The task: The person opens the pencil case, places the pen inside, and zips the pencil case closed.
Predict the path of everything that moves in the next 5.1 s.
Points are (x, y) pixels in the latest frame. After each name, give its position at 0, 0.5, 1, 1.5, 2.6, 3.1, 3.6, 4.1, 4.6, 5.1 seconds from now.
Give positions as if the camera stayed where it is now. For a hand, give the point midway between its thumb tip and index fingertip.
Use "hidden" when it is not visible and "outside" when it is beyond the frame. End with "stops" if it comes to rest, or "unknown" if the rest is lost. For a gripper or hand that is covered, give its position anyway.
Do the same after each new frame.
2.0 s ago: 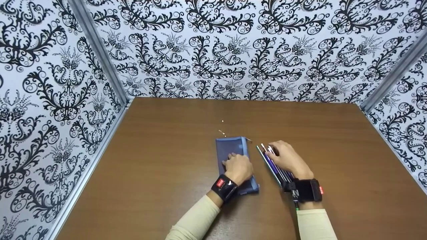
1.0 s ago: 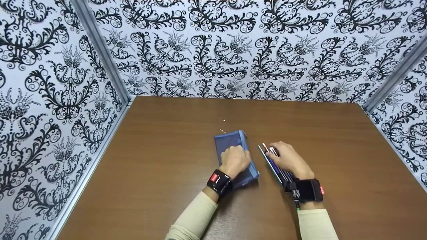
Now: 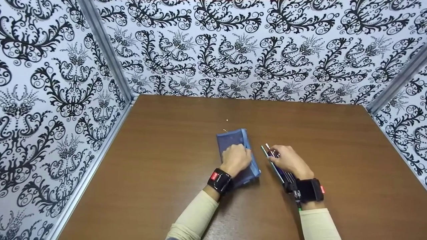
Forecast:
teal and white pencil: (274, 166) (274, 166) (274, 166) (272, 166) (273, 167) (272, 165) (275, 160) (277, 153) (279, 151) (281, 146)
right hand: (271, 157) (271, 160) (274, 165) (275, 167) (276, 168) (275, 165) (275, 159) (278, 151) (281, 148) (284, 145)

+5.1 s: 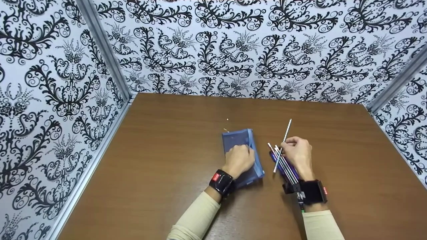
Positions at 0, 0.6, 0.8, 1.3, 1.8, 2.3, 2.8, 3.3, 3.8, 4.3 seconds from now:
teal and white pencil: (282, 146) (283, 142) (282, 141) (278, 142) (273, 144) (269, 145) (266, 145) (264, 147) (259, 151) (257, 154)
right hand: (285, 145) (286, 142) (285, 142) (282, 142) (276, 144) (271, 147) (268, 148) (265, 151) (261, 153) (259, 156)

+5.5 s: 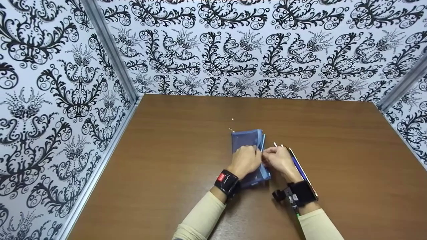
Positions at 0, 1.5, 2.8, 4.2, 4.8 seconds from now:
left hand: (258, 153) (259, 152) (255, 150) (254, 147) (254, 146)
right hand: (264, 156) (261, 157) (280, 155) (289, 167) (287, 167)

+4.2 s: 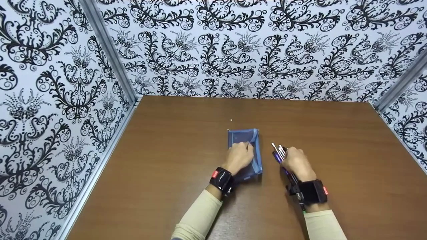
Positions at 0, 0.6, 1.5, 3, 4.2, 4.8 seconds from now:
purple pen: (283, 167) (281, 169) (281, 168) (278, 161) (279, 158) (278, 157)
right hand: (287, 167) (285, 168) (284, 166) (279, 163) (279, 159) (279, 158)

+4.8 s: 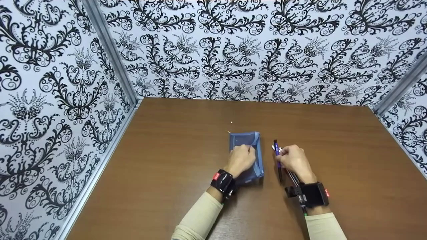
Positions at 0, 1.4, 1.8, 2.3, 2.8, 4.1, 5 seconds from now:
purple pen: (278, 159) (278, 158) (278, 157) (279, 156) (280, 155) (280, 151) (282, 148)
right hand: (279, 160) (279, 157) (280, 156) (280, 154) (281, 153) (283, 149) (285, 146)

